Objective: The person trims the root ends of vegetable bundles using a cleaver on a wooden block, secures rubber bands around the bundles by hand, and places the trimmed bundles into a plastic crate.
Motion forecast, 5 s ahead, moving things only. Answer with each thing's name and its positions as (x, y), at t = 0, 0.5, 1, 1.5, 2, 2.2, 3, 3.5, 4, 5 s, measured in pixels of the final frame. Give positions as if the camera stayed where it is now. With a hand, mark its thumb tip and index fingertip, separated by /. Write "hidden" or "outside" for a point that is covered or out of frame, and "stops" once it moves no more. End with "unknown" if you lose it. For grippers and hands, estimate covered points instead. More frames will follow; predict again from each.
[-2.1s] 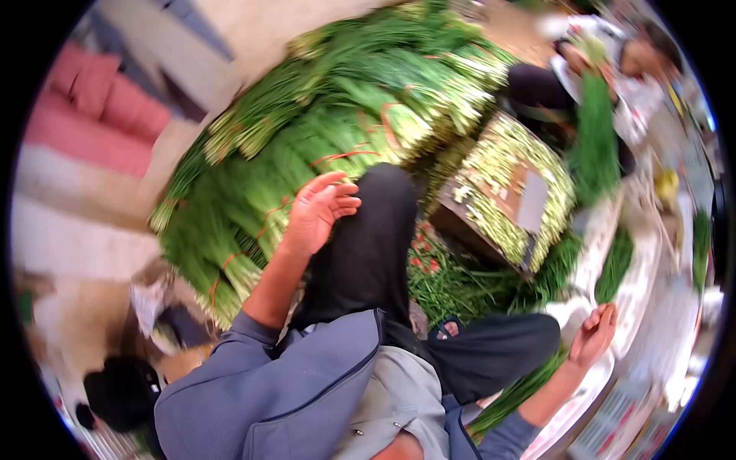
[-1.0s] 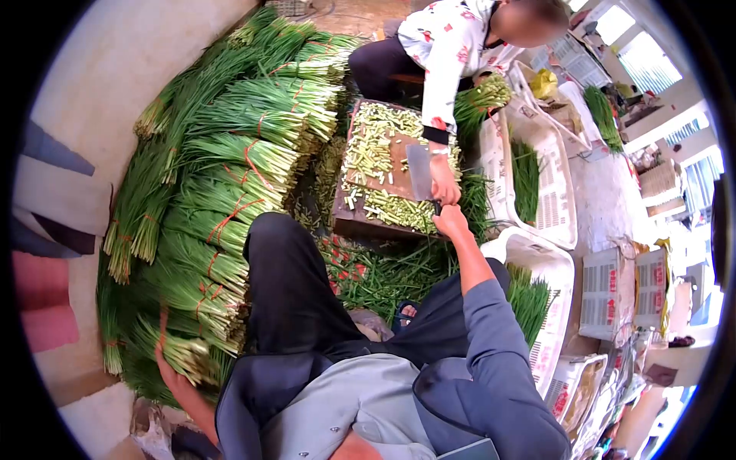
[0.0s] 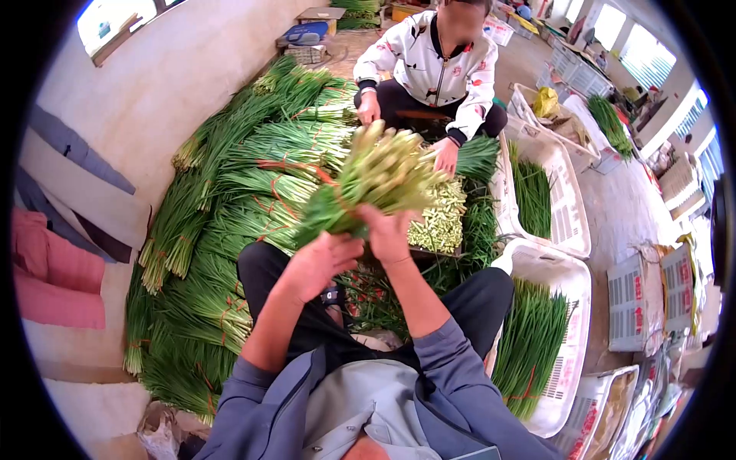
tied bundle of garlic chives: (357, 193) (367, 217) (325, 223) (333, 215) (341, 223) (343, 231) (330, 225) (335, 218) (330, 215) (338, 202)
left hand: (321, 230)/(351, 234) (353, 237)/(399, 219) (318, 222)/(343, 215) (332, 237)/(352, 229) (334, 236)/(361, 230) (340, 238)/(363, 231) (343, 235)/(349, 228) (339, 236)/(347, 226) (337, 237)/(354, 226) (355, 225)/(351, 180)
right hand: (358, 208)/(367, 184) (453, 234)/(442, 213) (362, 346)/(364, 353) (343, 211)/(342, 199) (377, 222)/(378, 218) (382, 233)/(382, 230) (371, 261)/(372, 255) (375, 253)/(379, 256) (360, 281)/(369, 250) (402, 164)/(401, 159)

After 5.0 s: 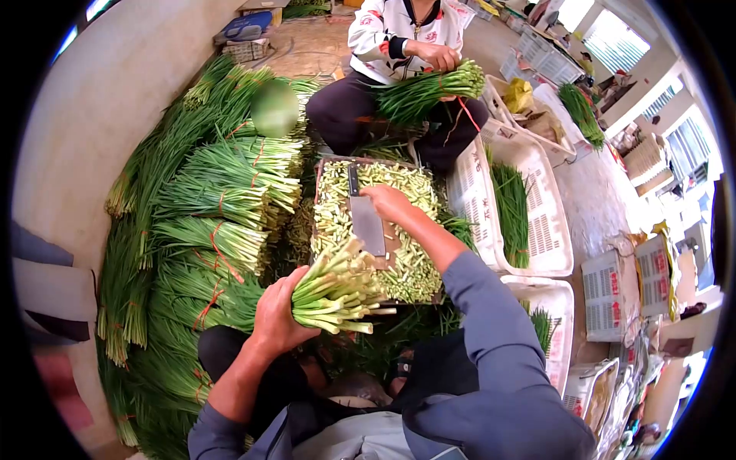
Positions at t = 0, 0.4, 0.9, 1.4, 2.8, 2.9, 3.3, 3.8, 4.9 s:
tied bundle of garlic chives: (293, 301) (297, 250) (313, 227) (311, 253) (298, 259) (304, 250) (303, 263) (319, 283) (314, 287)
black-handled steel cleaver: (366, 221) (380, 227) (472, 211) (432, 245) (375, 219) (383, 239) (414, 234) (402, 248) (389, 243)
left hand: (320, 320)/(306, 267) (309, 279)/(288, 236) (329, 245)/(339, 198) (373, 261)/(364, 209) (367, 245)/(364, 231) (368, 250)/(363, 229) (353, 270)/(345, 226) (339, 285)/(342, 278) (333, 285)/(332, 277)
right hand: (366, 200)/(363, 192) (383, 192)/(382, 189) (472, 251)/(472, 252) (442, 286)/(449, 283) (387, 252)/(391, 253) (395, 267)/(400, 267) (420, 266)/(427, 266) (419, 283)/(425, 282) (404, 275)/(408, 273)

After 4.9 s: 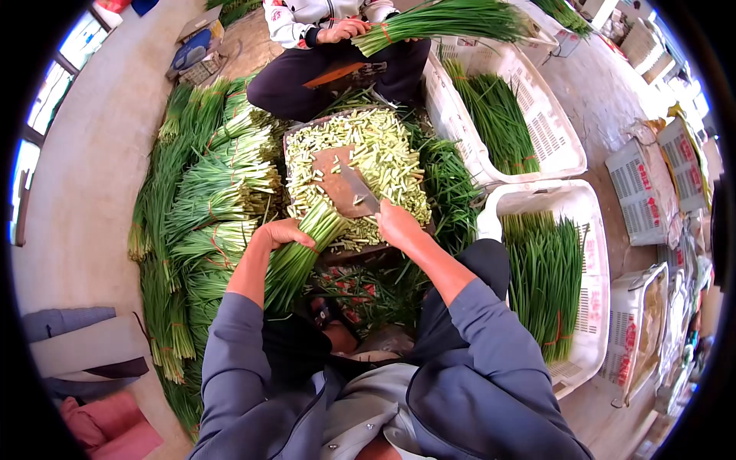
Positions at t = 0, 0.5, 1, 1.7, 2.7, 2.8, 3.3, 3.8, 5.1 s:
tied bundle of garlic chives: (299, 253) (243, 263) (239, 312) (288, 270) (232, 274) (230, 277) (239, 278) (242, 282) (245, 280)
single chive leaf: hidden hidden hidden hidden (368, 342) (344, 307) hidden hidden hidden
left hand: (312, 246)/(317, 239) (251, 278)/(247, 213) (243, 352)/(183, 346) (268, 263)/(287, 249) (209, 287)/(215, 265) (205, 291)/(208, 268) (217, 291)/(222, 268) (215, 300)/(228, 267) (234, 281)/(244, 259)
right hand: (378, 215)/(385, 212) (314, 267)/(317, 264) (257, 265)/(221, 285) (329, 307)/(343, 292) (439, 382)/(451, 377) (553, 396)/(556, 390) (355, 345)/(360, 341) (277, 308)/(276, 302) (274, 317)/(271, 311)

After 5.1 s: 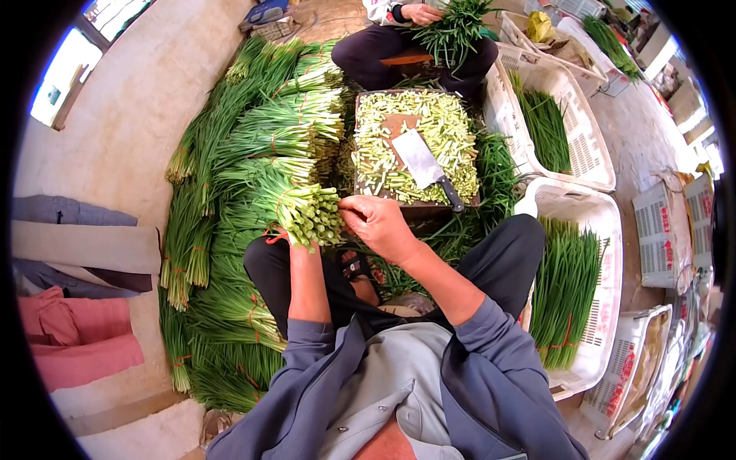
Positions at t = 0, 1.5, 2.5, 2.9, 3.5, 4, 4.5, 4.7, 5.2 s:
tied bundle of garlic chives: (297, 205) (296, 211) (288, 197) (300, 197) (305, 200) (304, 200) (309, 198) stops
left hand: (286, 202)/(301, 186) (299, 190)/(312, 189) (272, 193)/(283, 180) (276, 203)/(288, 184) stops
right hand: (343, 215)/(340, 210) (346, 231)/(334, 221) (565, 177)/(566, 164) (358, 219)/(349, 208) (351, 218)/(347, 210) (545, 167)/(555, 154) (360, 224)/(355, 215) (363, 226)/(350, 216) (367, 218)/(356, 213)

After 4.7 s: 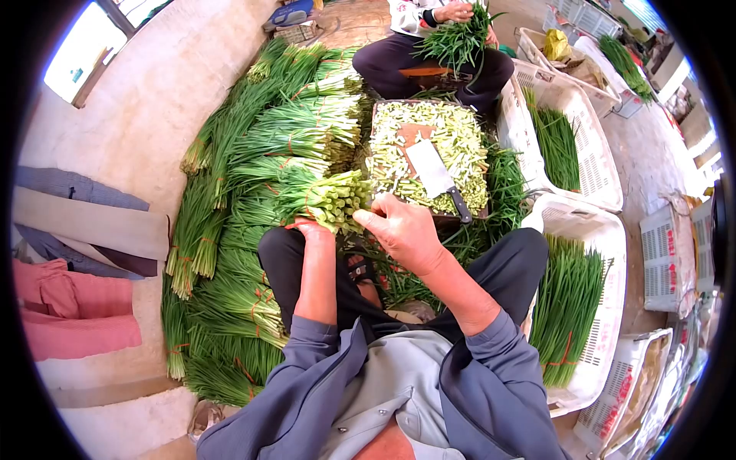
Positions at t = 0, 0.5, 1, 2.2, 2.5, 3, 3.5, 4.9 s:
loose chive stalk: hidden hidden hidden hidden hidden (456, 290) (359, 293) hidden
right hand: (372, 225)/(361, 215) (378, 217)/(367, 212) (475, 195)/(469, 177) (363, 221)/(363, 210) (362, 221)/(360, 212) (513, 181)/(518, 170) (359, 218)/(369, 212) (360, 214)/(362, 212)

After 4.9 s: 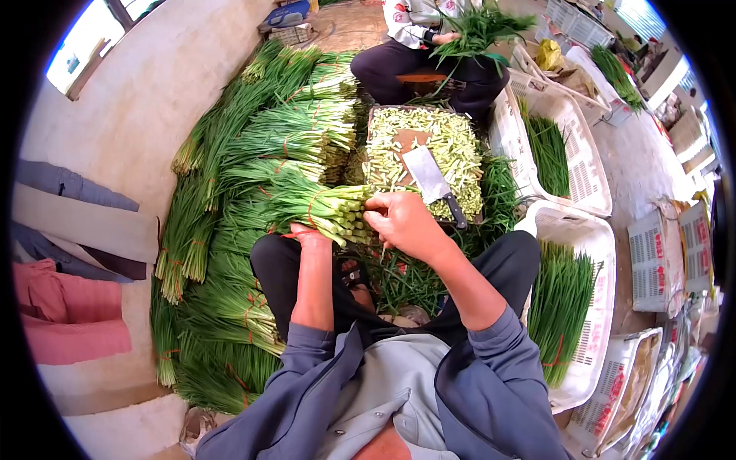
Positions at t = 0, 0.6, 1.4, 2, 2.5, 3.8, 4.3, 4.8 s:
tied bundle of garlic chives: (311, 205) (314, 203) (313, 205) (312, 207) (315, 207) (332, 205) (353, 177) (371, 184)
right hand: (367, 219)/(368, 216) (464, 183)/(458, 183) (676, 213)/(672, 206) (389, 248)/(390, 228) (409, 228)/(413, 228) (486, 198)/(483, 199) (365, 201)/(385, 171) (394, 195)/(399, 180)

